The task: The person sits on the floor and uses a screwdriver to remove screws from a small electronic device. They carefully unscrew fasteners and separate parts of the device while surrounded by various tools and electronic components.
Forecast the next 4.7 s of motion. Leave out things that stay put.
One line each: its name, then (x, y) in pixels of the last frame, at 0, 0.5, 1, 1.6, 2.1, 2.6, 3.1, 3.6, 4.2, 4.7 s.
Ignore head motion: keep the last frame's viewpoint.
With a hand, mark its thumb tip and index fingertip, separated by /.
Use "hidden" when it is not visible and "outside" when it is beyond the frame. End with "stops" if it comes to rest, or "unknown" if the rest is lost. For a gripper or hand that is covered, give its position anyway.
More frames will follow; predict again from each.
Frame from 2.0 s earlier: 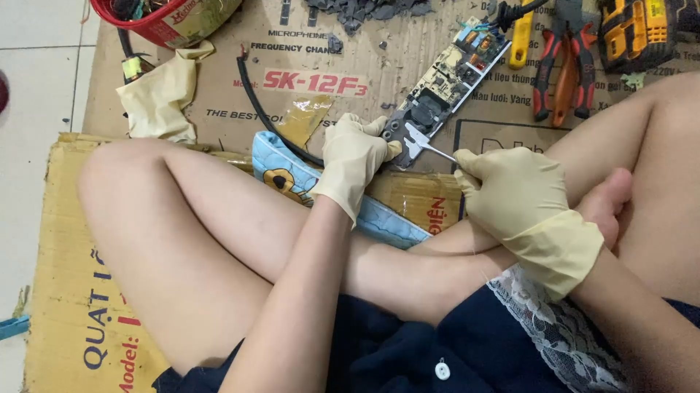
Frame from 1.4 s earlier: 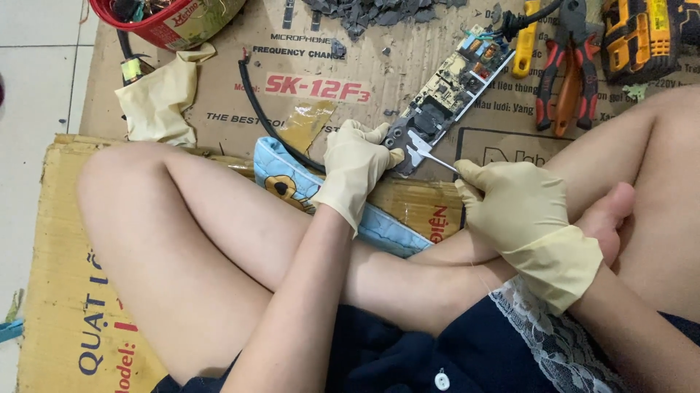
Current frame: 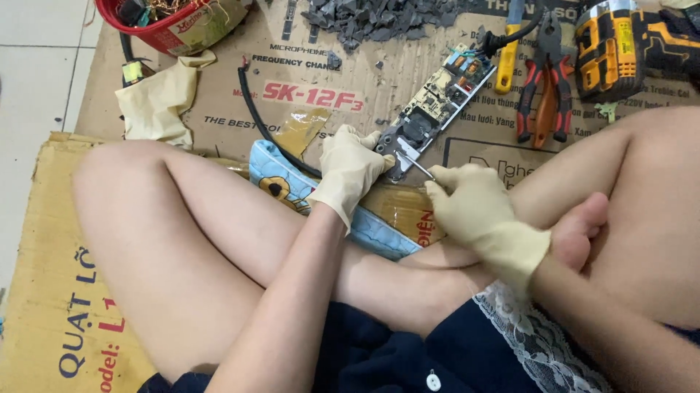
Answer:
long circuit board with black cables: (431, 111) (434, 109) (432, 103) (433, 100) (439, 104) (440, 99) (448, 99) (443, 87) (415, 96) (417, 102)
screwdriver with orange handle: (429, 175) (429, 168) (421, 161) (419, 158) (425, 156) (420, 160) (443, 164) (399, 128) (399, 143) (409, 146)
left hand: (396, 147)/(368, 146) (401, 150)/(370, 140) (396, 153)/(383, 126) (375, 135)/(376, 139) (389, 140)/(376, 140) (369, 119)/(368, 124) (396, 132)/(385, 131) (396, 147)/(367, 148) (390, 144)/(358, 142) (393, 140)/(376, 133)
right hand: (432, 189)/(430, 167) (428, 183)/(424, 162) (414, 173)/(421, 162) (426, 162)/(421, 156) (431, 170)/(423, 169) (419, 166)/(415, 172) (446, 174)/(436, 172) (418, 160)/(424, 145) (396, 156)/(406, 164) (402, 157)/(412, 142)

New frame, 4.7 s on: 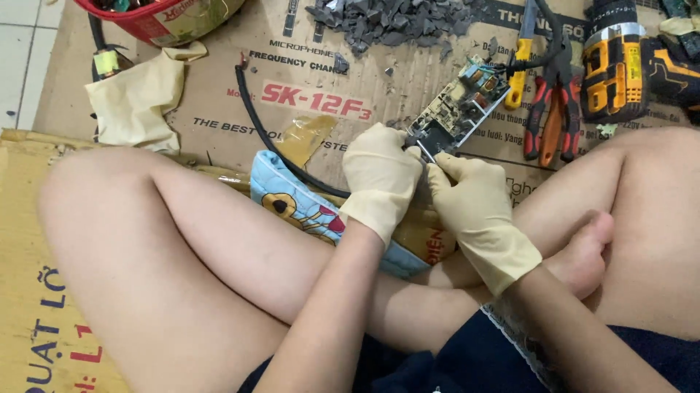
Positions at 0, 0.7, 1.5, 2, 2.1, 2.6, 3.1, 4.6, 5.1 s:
long circuit board with black cables: (451, 116) (444, 127) (452, 122) (449, 118) (448, 117) (451, 118) (449, 118) (460, 111) (476, 108)
screwdriver with orange handle: (432, 159) (506, 97) (465, 190) (465, 182) (465, 179) (460, 182) (452, 184) (447, 177) (455, 177)
left hand: (421, 153)/(400, 144) (378, 131)/(319, 79) (413, 188)/(399, 134) (411, 185)/(396, 133) (409, 185)/(395, 133) (406, 188)/(393, 136) (412, 189)/(393, 133) (424, 152)/(408, 152) (411, 174)/(422, 161)
right hand: (426, 171)/(433, 155) (512, 109)/(509, 92) (479, 200)/(479, 190) (480, 196)/(474, 178) (480, 193)/(473, 177) (477, 179)/(490, 182) (457, 194)/(453, 183) (464, 182)/(473, 193) (471, 184)/(475, 191)

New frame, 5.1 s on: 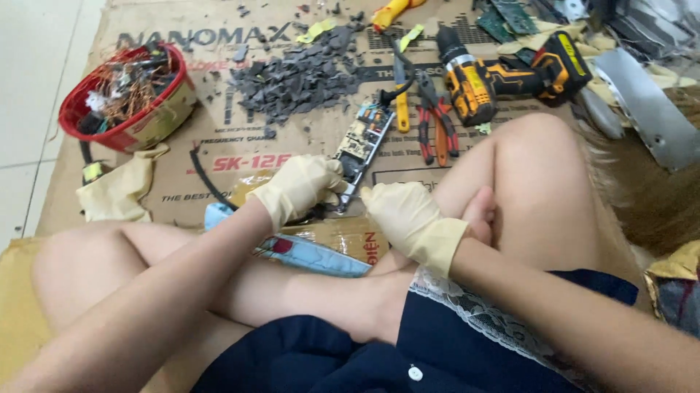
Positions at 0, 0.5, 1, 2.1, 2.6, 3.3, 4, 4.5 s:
long circuit board with black cables: (360, 146) (360, 153) (362, 151) (354, 147) (358, 148) (343, 154) stops
screwdriver with orange handle: (359, 196) (379, 193) (380, 190) (376, 178) (383, 168) (368, 181) (364, 189) (323, 179)
left hand: (334, 206)/(340, 194) (334, 211)/(338, 201) (338, 211)/(335, 200) (289, 187)/(289, 185) (320, 176)/(308, 178) (335, 197)/(305, 174) (334, 194)/(303, 179) (329, 184)/(307, 189)
right hand: (373, 200)/(375, 203) (390, 208)/(396, 208) (387, 204)/(393, 201) (380, 188)/(377, 182) (387, 175)/(388, 181) (377, 188)/(370, 180) (376, 199)/(368, 188) (344, 182)/(329, 171)

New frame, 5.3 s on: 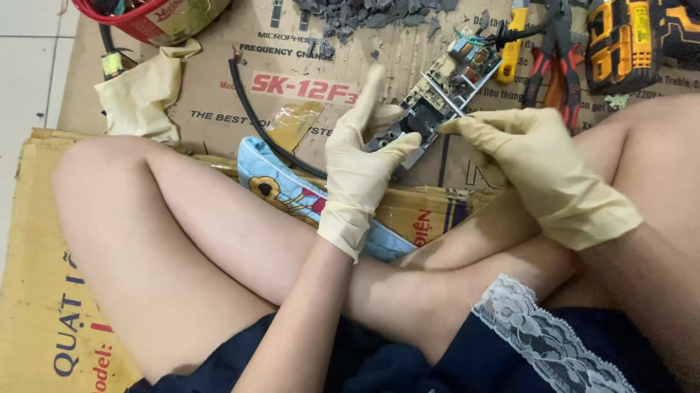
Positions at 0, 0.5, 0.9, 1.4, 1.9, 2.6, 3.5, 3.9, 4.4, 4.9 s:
long circuit board with black cables: (437, 104) (436, 93) (436, 93) (431, 96) (430, 97) (418, 104) (434, 91) (433, 89) (436, 89) (450, 94)
screwdriver with orange handle: (459, 112) (378, 190) (384, 147) (431, 130) (424, 117) (391, 111) (414, 123) (397, 133) (415, 145) (441, 157)
left hand: (418, 149)/(377, 71) (338, 78)/(313, 44) (382, 83)/(381, 103) (399, 150)/(377, 142) (398, 157)/(378, 142) (406, 148)/(380, 135) (405, 154)/(382, 143) (407, 153)/(379, 141) (406, 151)/(380, 135) (393, 140)/(367, 125)
right hand: (463, 126)/(444, 128) (335, 217)/(356, 211) (367, 193)/(374, 191) (440, 134)/(441, 126) (432, 114)/(438, 106) (410, 118)/(430, 109) (418, 125)/(438, 133) (411, 141)/(421, 148) (407, 149)/(425, 160) (438, 170)/(446, 173)

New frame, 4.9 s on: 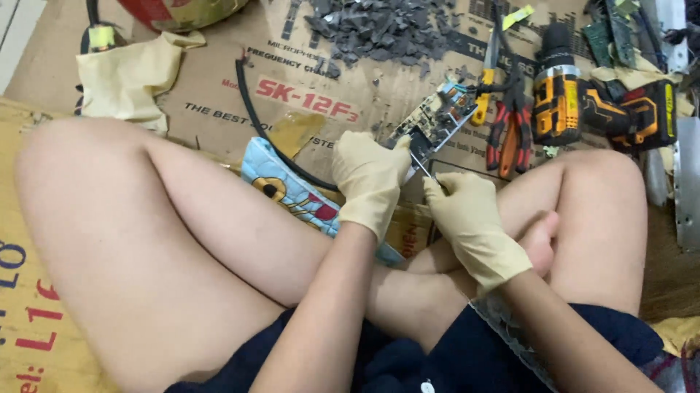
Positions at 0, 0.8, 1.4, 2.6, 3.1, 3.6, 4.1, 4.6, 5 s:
long circuit board with black cables: (432, 124) (430, 129) (422, 126) (424, 121) (432, 115) (434, 120) (436, 118) (437, 107) (428, 106)
screwdriver with orange handle: (427, 174) (439, 148) (427, 135) (429, 129) (425, 138) (420, 150) (419, 148) (425, 150) (424, 149)
left hand: (381, 156)/(357, 139) (409, 160)/(372, 154) (397, 170)/(377, 155) (389, 164)/(381, 150) (399, 166)/(379, 151) (403, 162)/(379, 147) (407, 136)/(393, 142) (399, 126)/(379, 139) (399, 122)/(378, 136)
right hand: (425, 184)/(428, 189) (456, 148)/(451, 148) (453, 129)/(477, 137) (455, 129)/(460, 129) (444, 140)/(442, 142) (426, 161)/(429, 155) (426, 156)/(425, 150) (434, 159)/(427, 152) (431, 157)/(424, 156)

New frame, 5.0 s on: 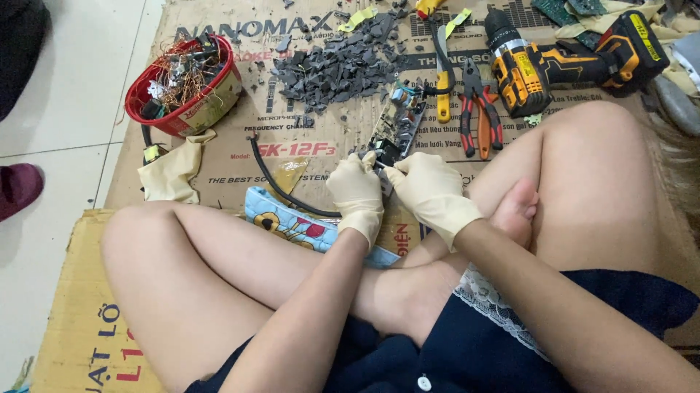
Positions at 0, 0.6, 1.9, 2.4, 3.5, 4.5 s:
long circuit board with black cables: (395, 131) (392, 134) (410, 164) (392, 153) (387, 150) (375, 148)
screwdriver with orange handle: (386, 167) (383, 172) (417, 161) (408, 185) (391, 179) (380, 175)
left hand: (373, 152)/(363, 169) (353, 148)/(346, 161) (426, 63)/(430, 57) (335, 163)/(336, 159) (356, 194)/(345, 195) (366, 216)/(348, 193)
right hand: (390, 171)/(392, 173) (392, 179)/(398, 192) (405, 117)/(403, 136) (411, 160)/(395, 173) (396, 175)/(384, 186) (383, 178)/(382, 193)

